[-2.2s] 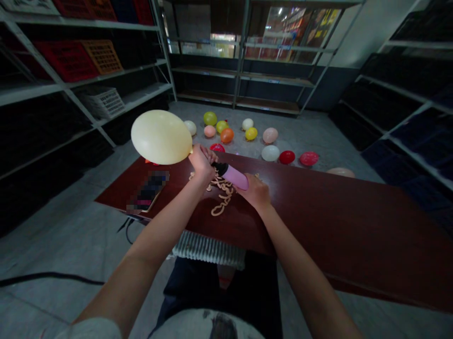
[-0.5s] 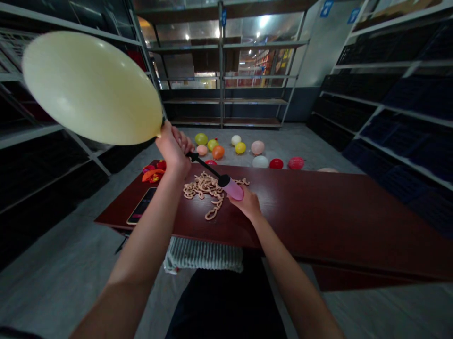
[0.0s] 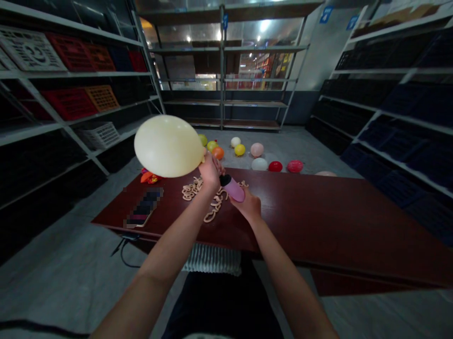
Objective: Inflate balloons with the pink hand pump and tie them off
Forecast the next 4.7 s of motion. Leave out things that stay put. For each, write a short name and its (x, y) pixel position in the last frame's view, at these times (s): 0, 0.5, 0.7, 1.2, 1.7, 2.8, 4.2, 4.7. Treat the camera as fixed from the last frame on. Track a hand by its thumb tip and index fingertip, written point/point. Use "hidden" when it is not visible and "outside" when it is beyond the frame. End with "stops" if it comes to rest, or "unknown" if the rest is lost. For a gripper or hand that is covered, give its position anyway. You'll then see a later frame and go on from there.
pale yellow balloon: (168, 146) (93, 127) (70, 91) (182, 134) (134, 149) (167, 135) (197, 100) (144, 154)
pink hand pump: (233, 189) (220, 193) (220, 193) (232, 188) (217, 193) (231, 186) (240, 183) (227, 189)
left hand: (210, 151)/(212, 165) (163, 138)/(162, 156) (157, 120)/(160, 143) (212, 149)/(214, 164) (173, 158)/(170, 168) (209, 148)/(211, 160) (233, 141)/(234, 153) (192, 154)/(193, 171)
right hand: (231, 197)/(238, 188) (223, 203)/(229, 195) (221, 204)/(226, 195) (229, 197)/(237, 190) (221, 202)/(228, 196) (229, 195)/(236, 185) (233, 190)/(242, 184) (231, 197)/(233, 187)

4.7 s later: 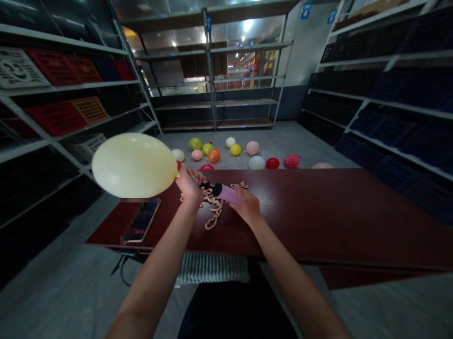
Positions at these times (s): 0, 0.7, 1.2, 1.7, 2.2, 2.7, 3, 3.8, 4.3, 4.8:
pale yellow balloon: (134, 166) (142, 168) (135, 171) (132, 178) (132, 173) (131, 174) (116, 184) (132, 176) (115, 181) (80, 176)
pink hand pump: (226, 193) (237, 200) (217, 195) (250, 203) (225, 195) (224, 193) (239, 197) (218, 194) (226, 196) (235, 197)
left hand: (185, 160)/(189, 179) (183, 170)/(181, 181) (176, 170)/(173, 180) (170, 171)/(167, 180) (182, 174)/(182, 186) (175, 173)/(173, 179) (165, 172)/(162, 180) (174, 169)/(176, 180) (163, 173)/(160, 181) (145, 164)/(150, 177)
right hand: (231, 200)/(232, 189) (245, 209)/(248, 196) (223, 205)/(231, 193) (257, 212)/(262, 197) (232, 206)/(239, 191) (231, 202)/(237, 190) (245, 204)/(249, 190) (222, 203)/(229, 190) (234, 203)/(238, 189) (238, 207)/(241, 189)

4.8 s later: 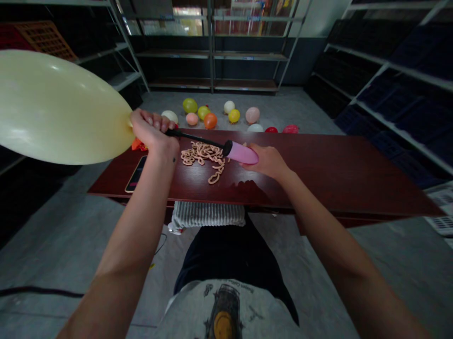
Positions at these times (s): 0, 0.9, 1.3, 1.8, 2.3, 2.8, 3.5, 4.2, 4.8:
pale yellow balloon: (60, 108) (94, 111) (92, 121) (84, 81) (119, 114) (80, 88) (162, 76) (56, 82) (177, 43)
pink hand pump: (240, 153) (225, 146) (242, 154) (231, 147) (227, 150) (229, 154) (239, 148) (229, 153) (242, 148)
left hand: (139, 107)/(148, 123) (163, 111)/(162, 122) (150, 114)/(150, 126) (177, 111)/(180, 127) (178, 121)/(177, 130) (146, 103)/(148, 118) (215, 109)/(218, 122) (154, 101)/(155, 114) (222, 102)/(227, 118)
right hand: (240, 165)/(244, 148) (231, 157)/(238, 144) (245, 164)/(251, 149) (233, 162)/(241, 148) (229, 159)/(236, 148) (230, 164)/(235, 153) (235, 158)/(243, 147) (228, 165)/(233, 154) (235, 158)/(242, 148)

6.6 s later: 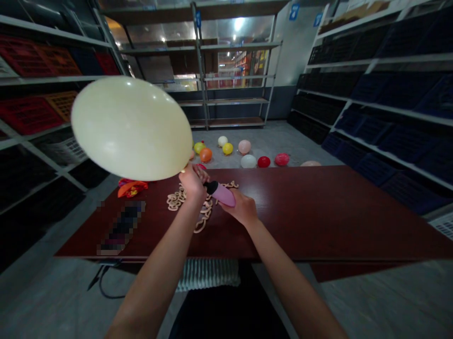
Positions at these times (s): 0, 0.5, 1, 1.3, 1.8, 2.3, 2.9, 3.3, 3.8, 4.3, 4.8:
pale yellow balloon: (132, 128) (58, 173) (86, 85) (175, 95) (100, 176) (23, 149) (153, 110) (94, 182) (32, 133) (168, 95) (100, 183)
pink hand pump: (222, 194) (213, 202) (222, 193) (228, 191) (216, 199) (213, 199) (222, 192) (212, 202) (215, 198) (225, 190) (212, 202)
left hand: (194, 161)/(194, 175) (144, 175)/(140, 187) (162, 132)/(166, 150) (208, 153)/(211, 165) (168, 170)/(167, 183) (126, 148)/(129, 165) (196, 159)/(195, 170) (155, 177)/(152, 188) (127, 144)/(132, 162) (203, 154)/(204, 165) (160, 175)/(158, 186)

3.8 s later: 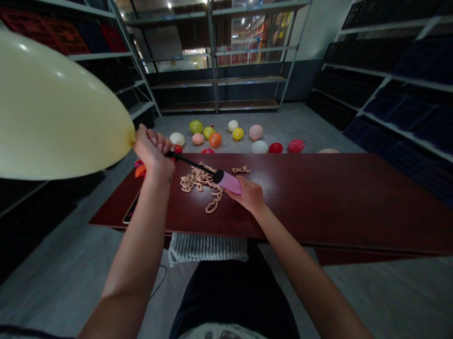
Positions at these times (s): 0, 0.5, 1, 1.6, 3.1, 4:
pale yellow balloon: (58, 109) (183, 69) (121, 162) (46, 93) (58, 100) (120, 155)
pink hand pump: (228, 182) (238, 174) (225, 185) (231, 180) (231, 180) (226, 183)
left hand: (143, 123)/(149, 142) (217, 136)/(218, 148) (174, 157)/(173, 167) (154, 117)/(162, 134) (154, 114)/(160, 133) (182, 153)/(182, 164)
right hand: (227, 190)/(234, 180) (233, 182)/(242, 172) (227, 192)/(234, 182) stops

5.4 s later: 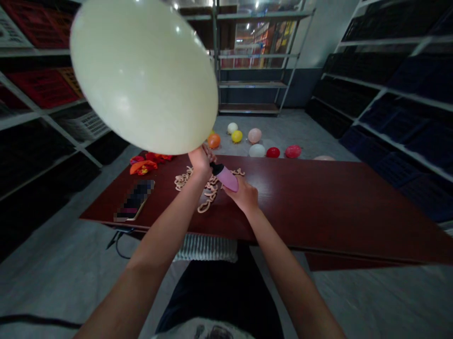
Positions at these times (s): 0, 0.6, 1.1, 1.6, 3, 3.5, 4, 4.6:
pale yellow balloon: (144, 73) (21, 125) (138, 53) (151, 71) (194, 62) (110, 136) (20, 128) (201, 71)
pink hand pump: (226, 178) (216, 186) (232, 175) (225, 177) (235, 174) (219, 183) (215, 186) (237, 175)
left hand: (203, 143)/(201, 151) (136, 138)/(138, 152) (201, 99)/(203, 114) (204, 143)/(201, 151) (220, 130)/(219, 139) (182, 150)/(180, 161) (136, 137)/(138, 152) (222, 132)/(222, 140)
right hand: (224, 186)/(233, 177) (219, 194)/(225, 183) (227, 184)/(235, 178) (223, 186)/(232, 177) (229, 182)/(239, 175) (220, 190)/(228, 182) (219, 194)/(225, 183) (230, 182)/(241, 175)

